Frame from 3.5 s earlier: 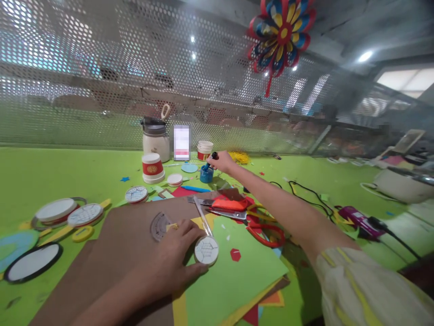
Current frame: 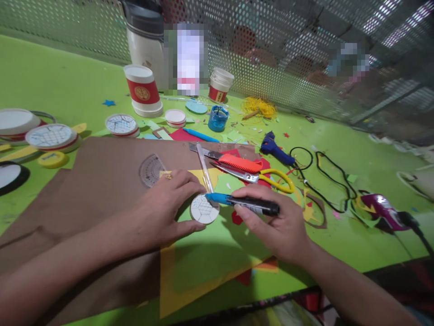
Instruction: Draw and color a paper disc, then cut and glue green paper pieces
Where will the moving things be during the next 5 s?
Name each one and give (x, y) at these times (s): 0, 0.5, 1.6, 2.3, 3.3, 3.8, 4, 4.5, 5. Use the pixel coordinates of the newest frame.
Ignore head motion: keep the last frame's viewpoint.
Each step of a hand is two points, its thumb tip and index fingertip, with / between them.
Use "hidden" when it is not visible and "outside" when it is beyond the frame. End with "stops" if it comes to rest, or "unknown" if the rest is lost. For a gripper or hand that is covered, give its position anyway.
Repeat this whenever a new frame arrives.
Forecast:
black marker with blue tip: (242, 203) (242, 203) (246, 205) (244, 207) (249, 204) (247, 204) (253, 201) (254, 197) (289, 161)
left hand: (203, 222)/(207, 196) (203, 223)/(205, 196) (204, 222)/(206, 196) (205, 222)/(207, 195) (205, 222)/(207, 195) (205, 223)/(205, 196) (209, 233)/(205, 189) (209, 225)/(199, 197) (203, 220)/(213, 197)
right hand: (236, 211)/(233, 200) (236, 212)/(233, 202) (239, 213)/(237, 203) (237, 215)/(234, 206) (241, 211)/(240, 201) (241, 211)/(237, 204) (247, 208)/(244, 198) (248, 200)/(246, 192) (285, 163)/(278, 161)

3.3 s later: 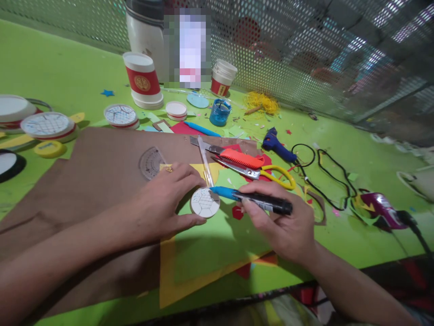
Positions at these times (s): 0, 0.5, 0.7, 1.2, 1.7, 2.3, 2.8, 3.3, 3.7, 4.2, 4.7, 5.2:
black marker with blue tip: (251, 198) (249, 198) (255, 196) (256, 191) (295, 155) (231, 91) (227, 92) (269, 100) (269, 177) (243, 197) (238, 195) (241, 197)
left hand: (205, 215)/(208, 189) (205, 216)/(206, 190) (210, 226)/(205, 183) (209, 219)/(200, 191) (204, 213)/(214, 191) (193, 214)/(202, 191) (192, 213)/(202, 193) (196, 212)/(203, 191) (204, 215)/(203, 191) stops
right hand: (243, 205)/(242, 195) (242, 205)/(239, 197) (249, 202)/(246, 192) (250, 194)/(248, 186) (290, 157)/(283, 154) (228, 80)/(230, 79) (222, 85)/(224, 83) (279, 78)/(269, 99) (274, 172)/(264, 173) (239, 204)/(234, 194) (234, 202)/(230, 191) (237, 205)/(233, 195)

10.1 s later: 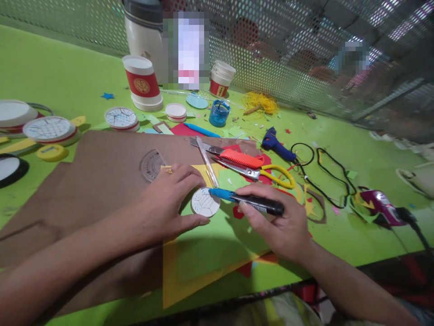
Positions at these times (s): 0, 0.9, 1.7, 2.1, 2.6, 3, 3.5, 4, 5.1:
black marker with blue tip: (246, 200) (247, 200) (243, 199) (233, 200) (238, 201) (235, 202) (291, 172) (279, 95) hidden
small white paper disc with line pattern: (205, 202) (206, 202) (205, 200) (205, 202) (206, 201) (206, 202) (205, 200) (200, 201) (197, 198)
left hand: (208, 216)/(205, 191) (208, 216)/(206, 191) (209, 216)/(204, 190) (209, 217)/(205, 192) (209, 216)/(204, 192) (209, 216)/(204, 192) (207, 214)/(201, 191) (201, 216)/(204, 184) (191, 212)/(204, 186)
right hand: (241, 208)/(238, 200) (242, 208)/(239, 197) (239, 207)/(236, 197) (230, 208)/(226, 198) (232, 209)/(228, 199) (232, 211)/(226, 201) (287, 174)/(282, 162) (272, 94)/(271, 92) unknown

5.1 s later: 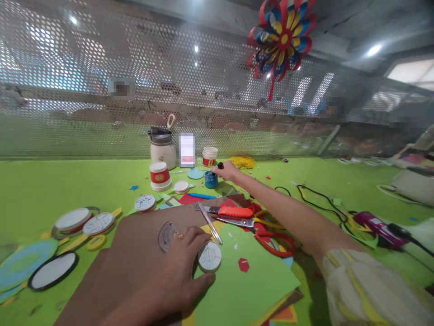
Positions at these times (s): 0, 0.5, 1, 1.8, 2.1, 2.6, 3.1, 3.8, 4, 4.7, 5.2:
black marker with blue tip: hidden (229, 163) (245, 224) (237, 243) stops
left hand: (207, 273)/(214, 244) (214, 271)/(214, 247) (218, 275)/(213, 243) (215, 270)/(215, 246) stops

